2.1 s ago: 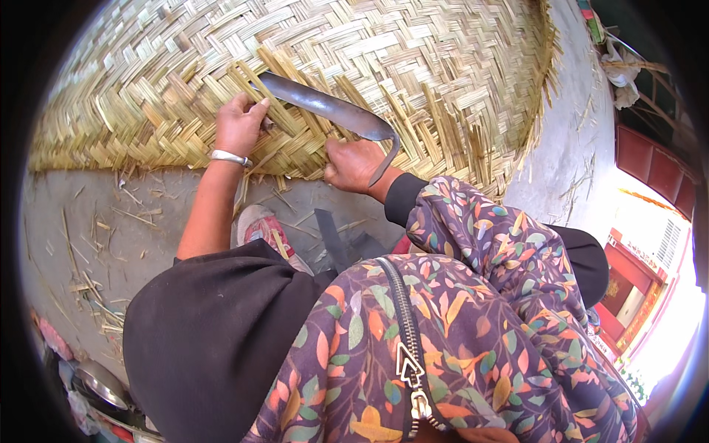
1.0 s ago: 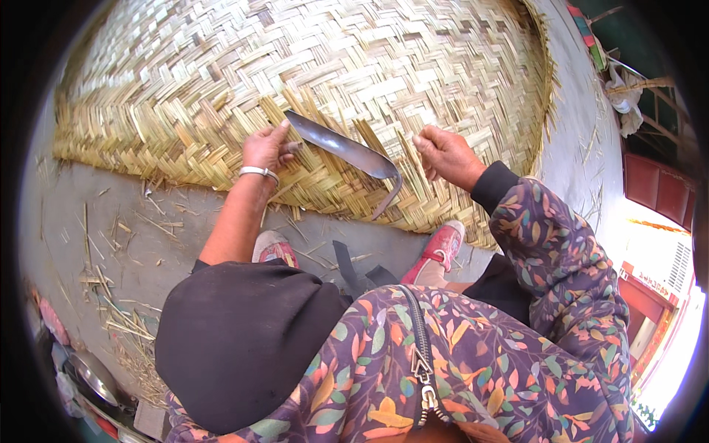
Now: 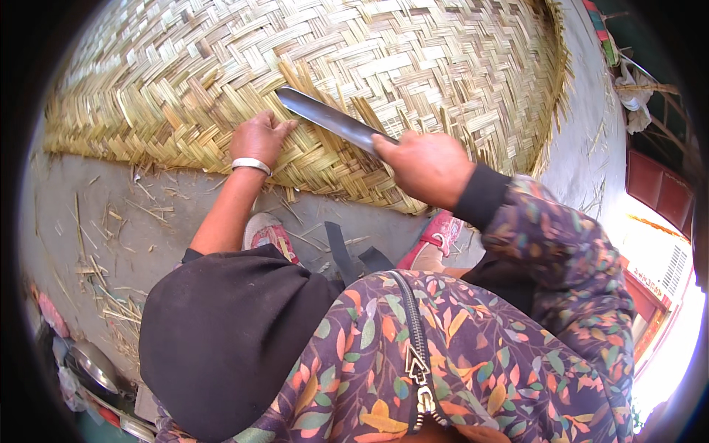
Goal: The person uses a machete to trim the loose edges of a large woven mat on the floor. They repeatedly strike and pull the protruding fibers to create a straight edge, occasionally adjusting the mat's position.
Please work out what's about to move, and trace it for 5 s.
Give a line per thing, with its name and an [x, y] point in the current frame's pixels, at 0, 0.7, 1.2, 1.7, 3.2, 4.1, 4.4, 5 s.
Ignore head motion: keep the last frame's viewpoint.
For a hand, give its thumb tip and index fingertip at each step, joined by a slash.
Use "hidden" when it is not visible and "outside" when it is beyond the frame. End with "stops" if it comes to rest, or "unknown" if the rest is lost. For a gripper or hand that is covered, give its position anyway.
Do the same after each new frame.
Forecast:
curved metal machete: [349, 128] [345, 168] [356, 134] [350, 138] [177, 119] [558, 35] [614, 185] [570, 151]
left hand: [294, 122]/[270, 137] [310, 100]/[311, 105] [294, 100]/[296, 109] [288, 99]/[294, 110] [240, 161]/[230, 164] [353, 93]/[330, 100] [424, 110]/[409, 116] [584, 206]/[583, 192]
right hand: [403, 163]/[392, 146] [432, 225]/[390, 188] [417, 180]/[403, 157] [404, 190]/[392, 168] [168, 138]/[148, 128] [584, 55]/[580, 18] [616, 216]/[623, 201] [586, 200]/[593, 183]

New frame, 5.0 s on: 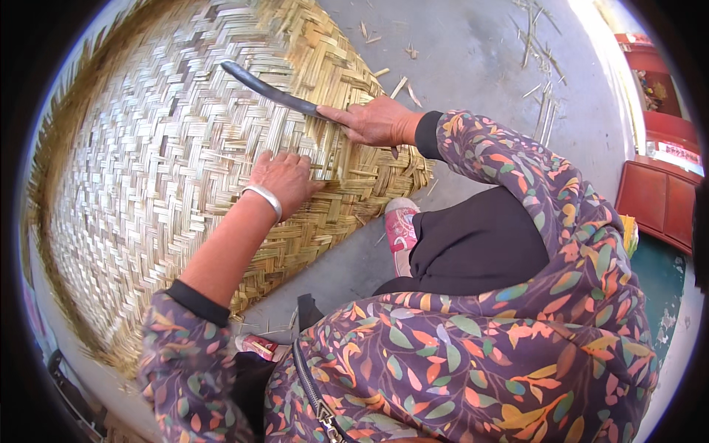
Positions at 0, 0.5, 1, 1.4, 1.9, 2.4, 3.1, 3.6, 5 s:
curved metal machete: [294, 103] [303, 85] [294, 88] [277, 96] [281, 105] [324, 93] [292, 72] [217, 216] [215, 385]
left hand: [319, 175]/[304, 160] [337, 148]/[337, 144] [325, 149]/[329, 128] [310, 160]/[312, 135] [312, 171]/[314, 142] [308, 178]/[309, 146] [307, 187]/[306, 154] [269, 272]/[275, 249] [194, 371]/[202, 369]
right hand: [351, 132]/[320, 107] [346, 100]/[326, 88] [331, 103]/[310, 85] [315, 108]/[292, 91] [320, 114]/[297, 100] [375, 117]/[351, 95] [342, 93]/[314, 67] [274, 212]/[233, 211] [232, 390]/[230, 376]

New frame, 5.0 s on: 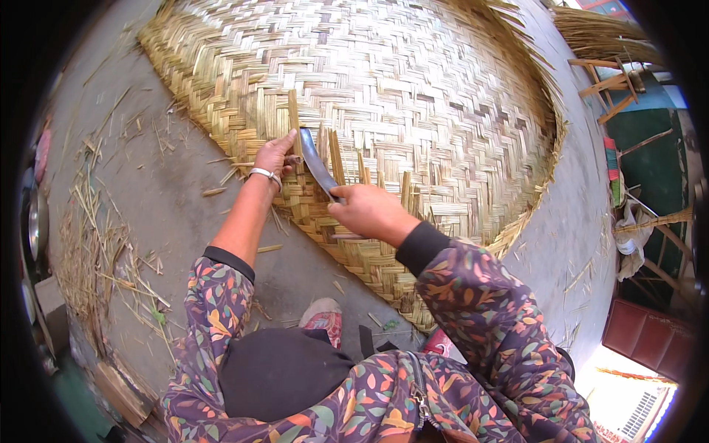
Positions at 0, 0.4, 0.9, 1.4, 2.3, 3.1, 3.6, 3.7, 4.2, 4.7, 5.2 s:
curved metal machete: [322, 175] [323, 170] [328, 169] [331, 177] [323, 276] [307, 294] [333, 256] [339, 242] [365, 206] [357, 189] [346, 181]
left hand: [295, 131]/[293, 144] [302, 139]/[298, 147] [312, 135]/[310, 145] [316, 149]/[293, 152] [317, 151]/[323, 158] [310, 173]/[314, 179] [326, 174]/[317, 177] [328, 172]/[319, 177] [327, 167]/[321, 172] [331, 151]/[329, 160] [327, 150]/[325, 160]
right hand: [338, 208]/[340, 201] [325, 196]/[331, 191] [331, 193]/[335, 188] [338, 205]/[340, 201] [382, 332]/[356, 297] [367, 344]/[338, 309] [379, 307]/[358, 275] [378, 294]/[361, 263] [386, 238]/[380, 224] [363, 215]/[366, 205] [350, 210]/[354, 198]

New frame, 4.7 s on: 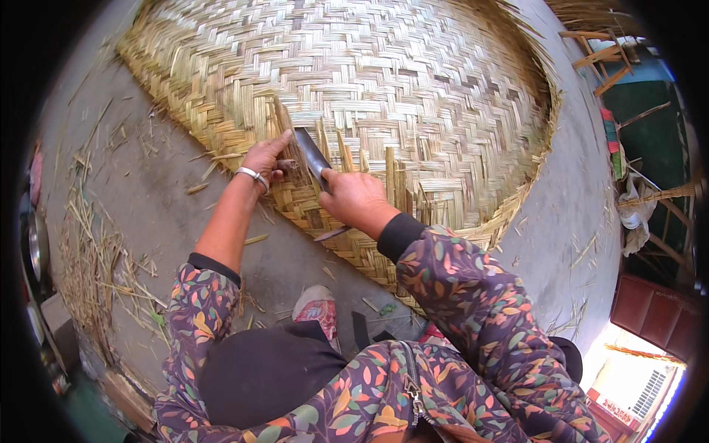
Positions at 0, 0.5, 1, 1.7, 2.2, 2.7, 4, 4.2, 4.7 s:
curved metal machete: [318, 167] [308, 161] [317, 162] [327, 158] [331, 157] [325, 159] [314, 176] [314, 169] [339, 191]
left hand: [290, 132]/[291, 141] [287, 131]/[287, 142] [298, 128]/[296, 140] [306, 146]/[307, 152] [316, 132]/[309, 145] [310, 145]/[289, 149] [285, 144]/[283, 154] [290, 138]/[284, 152] [290, 138]/[276, 141]
right hand: [327, 195]/[331, 184] [315, 192]/[319, 179] [324, 193]/[328, 180] [332, 191]/[338, 178] [339, 189]/[342, 179] [329, 191]/[334, 178] [332, 208]/[335, 203] [327, 197]/[330, 194] [364, 235]/[371, 225]

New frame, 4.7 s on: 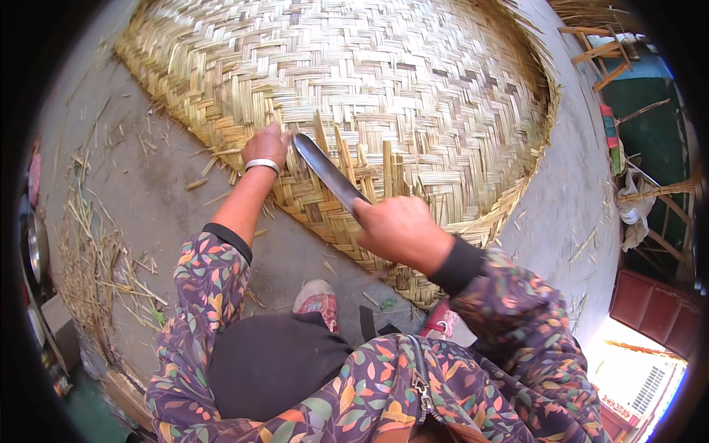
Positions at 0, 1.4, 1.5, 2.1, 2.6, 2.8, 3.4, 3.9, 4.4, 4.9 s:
curved metal machete: [340, 186] [365, 200] [361, 197] [356, 178] [411, 234] [424, 252] [436, 275] [404, 227] [397, 217] [390, 200]
left hand: [290, 134]/[275, 137] [330, 149]/[326, 161] [334, 150]/[328, 163] [340, 148]/[330, 158] [345, 170]/[323, 162] [342, 165]/[331, 150] [371, 187]/[363, 192] [359, 186]/[354, 191] [360, 170]/[356, 178] [365, 171]/[359, 178]
right hand: [365, 229]/[371, 220] [378, 237]/[378, 226] [372, 231]/[375, 222] [361, 211]/[361, 193] [445, 274]/[437, 255] [464, 295]/[448, 265] [483, 312]/[460, 289] [430, 264]/[419, 242] [416, 255]/[409, 234] [404, 233]/[401, 220]

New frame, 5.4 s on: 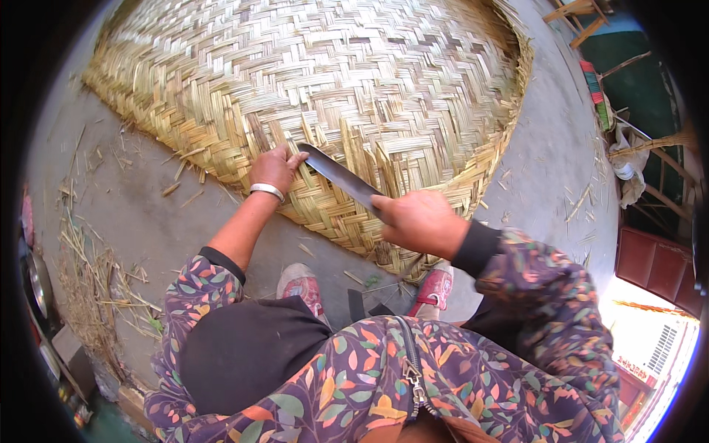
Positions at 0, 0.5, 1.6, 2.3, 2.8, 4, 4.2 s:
curved metal machete: [354, 186] [397, 249] [406, 275] [408, 269] [392, 214] [358, 176] [360, 179]
left hand: [307, 155]/[285, 164] [315, 143]/[319, 142] [326, 167]/[329, 167] [331, 163]/[328, 164] [330, 157]/[327, 161] [330, 147]/[326, 154] [329, 146]/[324, 156]
right hand: [391, 226]/[391, 214] [442, 281]/[424, 259] [452, 297]/[432, 278] [455, 294]/[434, 273] [436, 253]/[416, 229] [372, 214]/[370, 191] [374, 215]/[370, 191]

